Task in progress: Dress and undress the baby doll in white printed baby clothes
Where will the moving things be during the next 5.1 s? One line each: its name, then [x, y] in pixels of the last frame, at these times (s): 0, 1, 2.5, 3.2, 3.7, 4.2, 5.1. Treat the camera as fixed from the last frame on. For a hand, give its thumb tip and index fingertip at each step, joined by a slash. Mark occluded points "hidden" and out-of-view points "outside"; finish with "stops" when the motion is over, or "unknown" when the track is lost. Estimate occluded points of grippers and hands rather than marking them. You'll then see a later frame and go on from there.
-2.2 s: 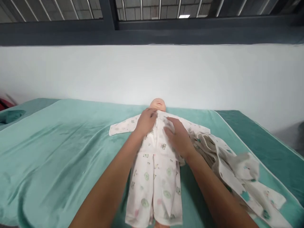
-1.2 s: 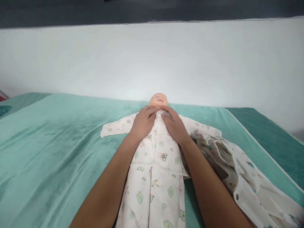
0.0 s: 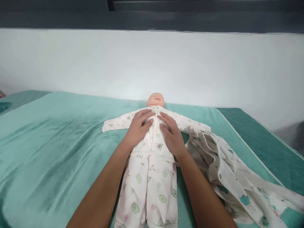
left hand: [152, 120]/[157, 115] [152, 121]/[157, 114] [154, 130]/[156, 132] [153, 131]/[155, 132] [152, 131]/[155, 132] [152, 130]/[154, 131] [157, 128]/[158, 129]
right hand: [162, 124]/[157, 117] [160, 120]/[156, 115] [159, 124]/[159, 129] [159, 126]/[161, 132] [157, 127]/[158, 133] [157, 126]/[158, 129] [159, 124]/[160, 133]

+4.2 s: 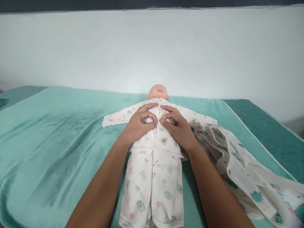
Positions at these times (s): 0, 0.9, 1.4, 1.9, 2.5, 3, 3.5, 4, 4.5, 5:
white printed baby shirt: [157, 129] [158, 129] [158, 129] [180, 123] [181, 124] [181, 126] [186, 134] [186, 130] [132, 130] [132, 129]
left hand: [155, 123]/[158, 124] [160, 121]/[161, 122] [161, 123]/[159, 123] [145, 108]/[142, 109] [135, 105]/[133, 109] [111, 107]/[108, 108] [137, 110]/[141, 107] [130, 109]/[135, 105] [129, 109]/[134, 105] [126, 109]/[131, 105]
right hand: [161, 120]/[161, 122] [162, 117]/[164, 126] [161, 118]/[162, 122] [190, 110]/[187, 115] [192, 114]/[192, 115] [216, 116]/[219, 117] [170, 108]/[162, 103] [189, 111]/[181, 109] [157, 97]/[152, 95] [145, 113]/[142, 107]

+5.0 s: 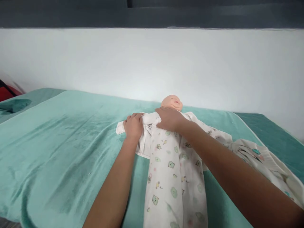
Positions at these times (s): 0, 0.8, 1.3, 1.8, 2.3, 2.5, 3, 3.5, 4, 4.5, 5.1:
baby doll: [171, 139] [177, 140] [174, 140] [174, 140] [174, 140] [174, 139] [169, 139] [162, 135] [165, 139] [167, 137] [167, 137]
white printed baby shirt: [144, 138] [148, 140] [147, 141] [146, 139] [205, 135] [209, 140] [211, 143] [208, 145] [205, 148] stops
left hand: [140, 118]/[144, 114] [136, 119]/[142, 116] [141, 121]/[143, 116] [137, 122]/[138, 117] [186, 121]/[188, 122] [196, 128]/[190, 129] [192, 128]/[192, 125] [183, 115]/[185, 111] [189, 125]/[190, 118] [164, 113]/[164, 110] [167, 120]/[163, 120]
right hand: [159, 124]/[156, 117] [157, 117]/[156, 117] [150, 119]/[149, 117] [194, 125]/[189, 117] [205, 127]/[198, 119] [205, 127]/[198, 120] [206, 126]/[196, 121] [211, 127]/[203, 122] [223, 122]/[223, 118] [196, 123]/[190, 119] [179, 126]/[177, 116]

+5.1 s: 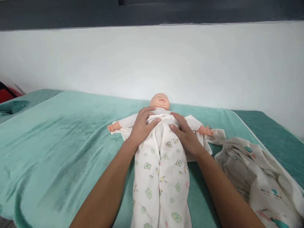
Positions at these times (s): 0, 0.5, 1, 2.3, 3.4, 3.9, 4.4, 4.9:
white printed baby pants: [160, 172] [160, 180] [160, 185] [161, 179] [158, 193] [159, 188] outside outside
left hand: [159, 119]/[155, 118] [159, 121]/[154, 125] [146, 145]/[142, 139] [144, 147]/[139, 147] [144, 194]/[140, 181] outside/[157, 192] outside/[156, 219] outside
right hand: [170, 124]/[169, 114] [166, 129]/[176, 132] [175, 153]/[177, 142] [178, 149]/[182, 153] [172, 210]/[176, 193] outside/[171, 195] outside unknown

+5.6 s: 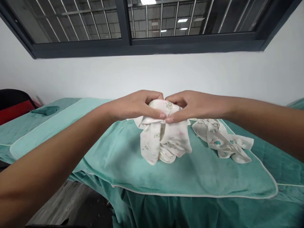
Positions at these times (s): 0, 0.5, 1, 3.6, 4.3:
baby doll: [160, 116] [160, 116] [160, 116] [114, 106] [115, 109]
white printed baby pants: [164, 132] [166, 140] [160, 128] [138, 135] [147, 134]
left hand: [165, 119]/[159, 113] [160, 106]/[153, 108] [146, 82]/[138, 92] [108, 105]/[112, 111] [150, 123]/[155, 121]
right hand: [164, 122]/[172, 117] [172, 108]/[177, 109] unknown

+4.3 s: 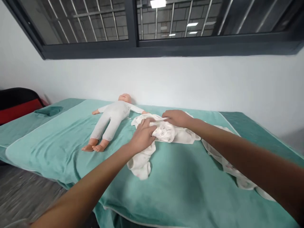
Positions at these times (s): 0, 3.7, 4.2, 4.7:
left hand: [153, 135]/[158, 133] [105, 209]/[110, 199] unknown

